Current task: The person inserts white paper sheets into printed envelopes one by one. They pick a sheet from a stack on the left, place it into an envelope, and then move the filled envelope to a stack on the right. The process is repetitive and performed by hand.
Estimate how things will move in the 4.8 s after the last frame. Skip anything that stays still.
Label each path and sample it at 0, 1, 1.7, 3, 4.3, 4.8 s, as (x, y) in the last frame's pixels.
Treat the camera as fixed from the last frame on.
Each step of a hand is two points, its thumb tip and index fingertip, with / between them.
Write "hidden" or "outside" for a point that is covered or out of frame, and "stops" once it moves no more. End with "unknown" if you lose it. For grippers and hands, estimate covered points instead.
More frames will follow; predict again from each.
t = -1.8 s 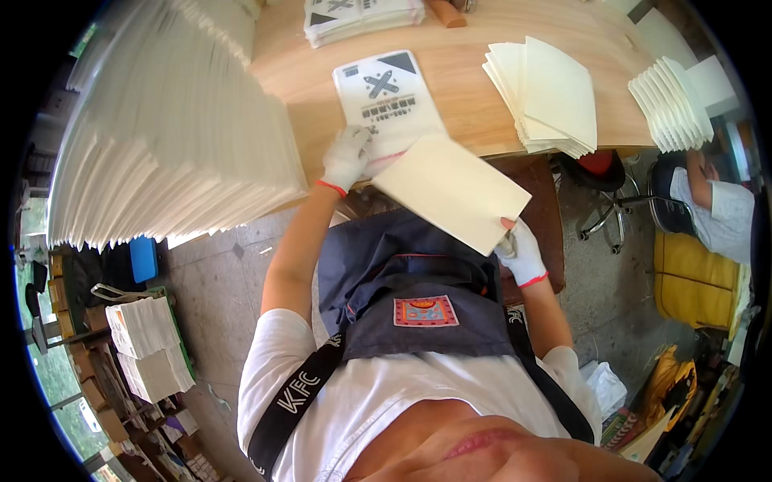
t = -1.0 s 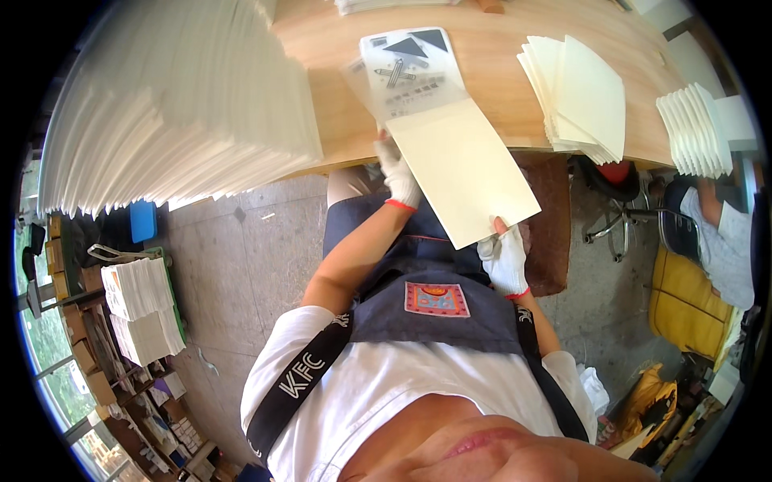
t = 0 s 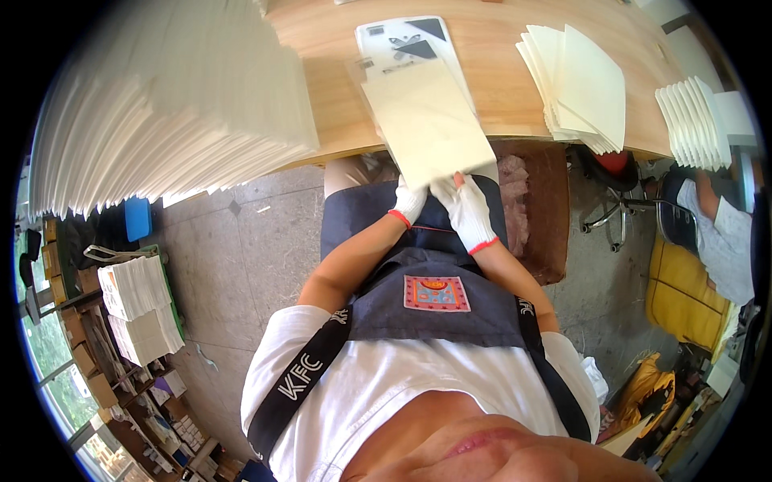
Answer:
cream paper sheets: (428, 123) (404, 100) (402, 105) (359, 28) hidden hidden
clear printed plastic sleeve: (420, 111) (407, 108) (404, 112) (359, 28) hidden hidden
left hand: (426, 168)/(426, 159) (370, 175)/(374, 173) (366, 179)/(371, 180) (289, 145)/(259, 132) (346, 177)/(351, 169) (389, 142)/(392, 130)
right hand: (459, 174)/(451, 168) (492, 153)/(494, 151) (529, 151)/(524, 152) (444, 110)/(424, 106) (580, 113)/(569, 107) (581, 128)/(575, 126)

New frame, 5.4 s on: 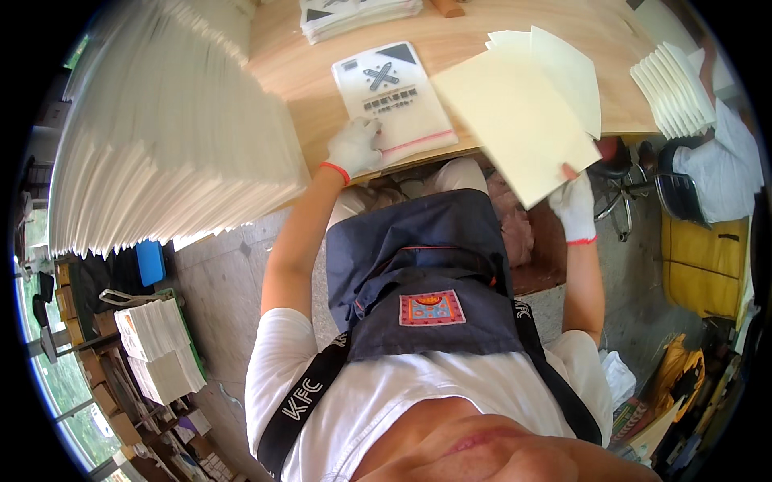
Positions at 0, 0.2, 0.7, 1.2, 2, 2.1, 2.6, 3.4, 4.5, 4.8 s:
cream paper sheets: (516, 120) (449, 192) (447, 168) (442, 175) (398, 119) (399, 121) (398, 130) (390, 127) hidden hidden
clear printed plastic sleeve: (392, 102) (391, 101) (386, 96) (381, 103) (396, 127) (397, 129) (395, 137) (386, 127) hidden hidden
left hand: (370, 145)/(376, 130) (369, 145)/(377, 130) (360, 136)/(372, 123) (427, 155)/(421, 142) (383, 190)/(389, 193) (383, 191)/(390, 194) (360, 201)/(358, 190) (366, 165)/(367, 172) (247, 244)/(247, 239) (336, 229)/(338, 219)
right hand: (565, 159)/(565, 143) (523, 202)/(500, 191) (495, 202)/(491, 186) (491, 213)/(483, 204) (403, 194)/(399, 183) (394, 198)/(398, 188) (522, 225)/(521, 213) (456, 152)/(449, 158) (496, 94)/(485, 102) (599, 130)/(585, 133)

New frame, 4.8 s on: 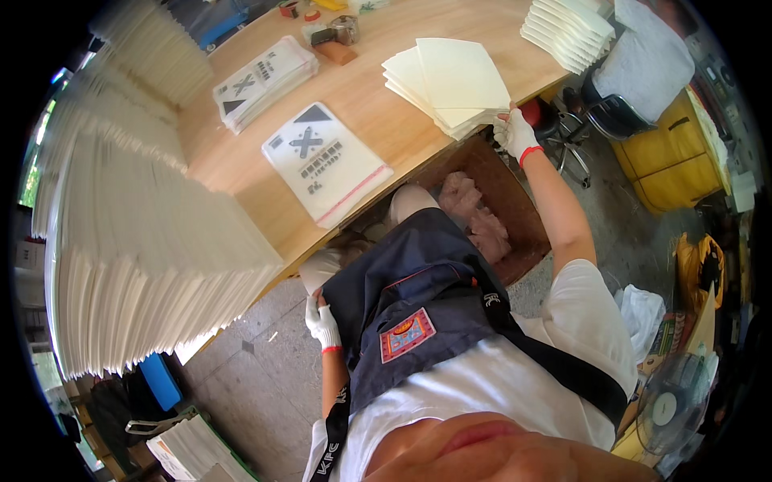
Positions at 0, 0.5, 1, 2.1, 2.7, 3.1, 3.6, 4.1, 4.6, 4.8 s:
cream paper sheets: (462, 75) (489, 81) (404, 220) (393, 207) (337, 172) (336, 175) (334, 181) (336, 188) (331, 192) (332, 196)
clear printed plastic sleeve: (326, 163) (326, 163) (322, 162) (315, 169) (342, 178) (340, 180) (339, 187) (340, 193) (332, 194) (332, 196)
left hand: (319, 299)/(318, 290) (327, 222)/(324, 214) (314, 205)/(315, 192) (358, 204)/(336, 205) (377, 230)/(381, 223) (349, 247)/(355, 244) (341, 255)/(344, 252) (339, 262)/(338, 261) (335, 252)/(329, 261) (324, 248)/(324, 259)
right hand: (510, 105)/(500, 115) (513, 106)/(511, 101) (458, 192)/(444, 191) (450, 217)/(440, 208) (389, 208)/(375, 210) (358, 241)/(357, 235) (366, 235)/(362, 232) (482, 162)/(481, 158) (396, 213)/(391, 203) (390, 192)/(399, 198)

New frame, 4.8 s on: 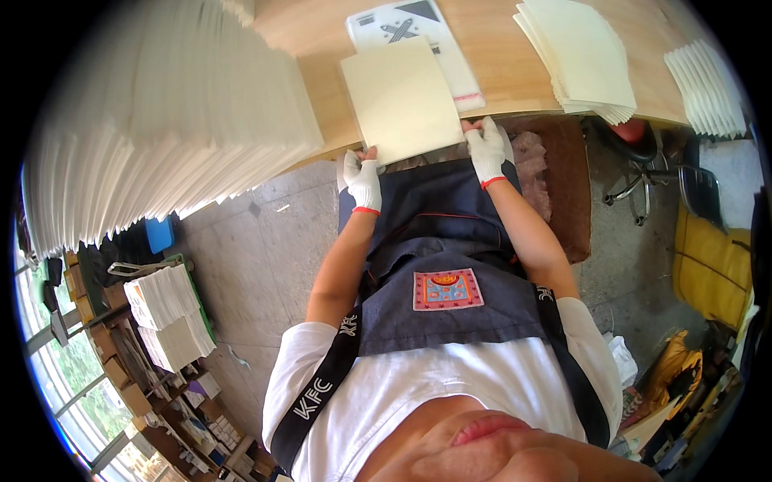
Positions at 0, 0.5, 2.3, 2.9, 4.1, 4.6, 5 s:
cream paper sheets: (403, 100) (346, 36) hidden hidden hidden hidden hidden
clear printed plastic sleeve: (403, 100) (346, 36) hidden hidden hidden hidden hidden
cream paper sheets: (583, 52) (583, 52) (582, 78) (475, 160) (477, 132) (457, 138) (433, 117)
clear printed plastic sleeve: (408, 29) (408, 29) (408, 29) (409, 61) (409, 52) (387, 69) (419, 105)
left hand: (372, 149)/(367, 161) (301, 149)/(275, 153) (394, 118)/(395, 108) (386, 106)/(391, 93) (380, 104)/(394, 90) (397, 121)/(372, 110) (444, 163)/(445, 153)
right hand: (466, 123)/(472, 133) (449, 90)/(429, 93) (595, 120)/(588, 115) (543, 171)/(529, 160) (527, 169)/(520, 156) (509, 182)/(501, 174) (469, 158)/(463, 152)

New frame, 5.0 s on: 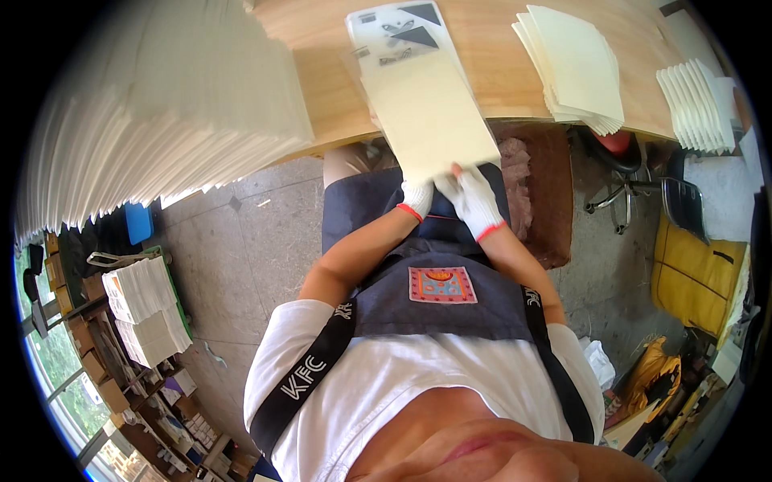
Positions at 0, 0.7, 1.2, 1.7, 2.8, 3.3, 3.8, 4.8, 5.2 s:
cream paper sheets: (429, 118) (409, 79) (411, 84) (402, 91) (370, 13) hidden hidden hidden hidden
clear printed plastic sleeve: (420, 105) (412, 87) (413, 92) (404, 100) (371, 13) hidden hidden hidden hidden
cream paper sheets: (577, 64) (577, 64) (577, 64) (577, 64) (577, 64) (577, 64) (577, 64) (583, 91) (483, 149)
clear printed plastic sleeve: (401, 27) (401, 27) (401, 27) (401, 27) (401, 27) (401, 27) (401, 27) (421, 56) (417, 55)
left hand: (435, 164)/(436, 154) (383, 158)/(392, 158) (381, 159)/(389, 159) (370, 160)/(369, 154) (309, 117)/(281, 103) unknown
right hand: (461, 161)/(454, 155) (397, 159)/(400, 150) (404, 162)/(403, 156) (518, 187)/(518, 171) (458, 86)/(442, 83) unknown

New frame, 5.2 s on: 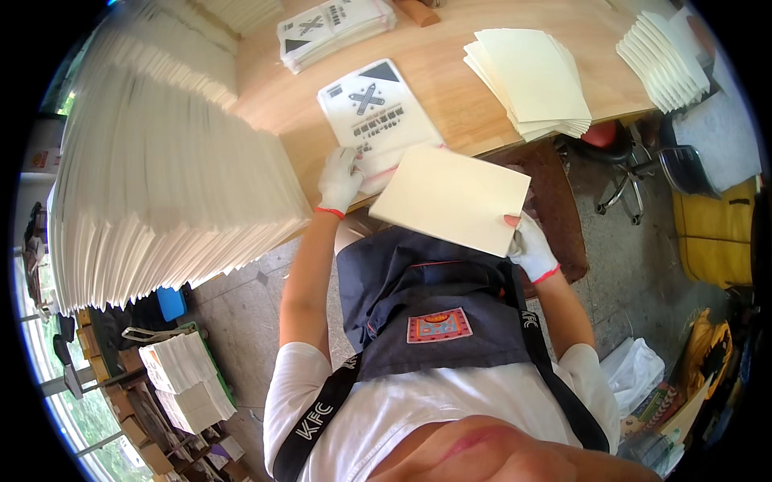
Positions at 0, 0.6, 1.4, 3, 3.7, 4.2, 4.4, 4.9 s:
cream paper sheets: (452, 199) (439, 183) (383, 147) (387, 156) (385, 149) (387, 156) (389, 154) (385, 165)
clear printed plastic sleeve: (379, 123) (368, 120) (390, 152) (391, 162) (391, 154) (393, 164) (395, 162) (386, 167)
left hand: (353, 168)/(357, 159) (371, 173)/(363, 159) (402, 212)/(408, 209) (347, 183)/(339, 174) (413, 212)/(401, 195) (396, 254)/(398, 235) (397, 236)/(395, 217) (385, 232)/(381, 235)
right hand: (505, 214)/(495, 204) (483, 221)/(477, 215) (422, 202)/(412, 201) (557, 223)/(558, 221) (412, 169)/(412, 163) (436, 163)/(430, 157) (485, 156)/(471, 140) (450, 185)/(455, 183)

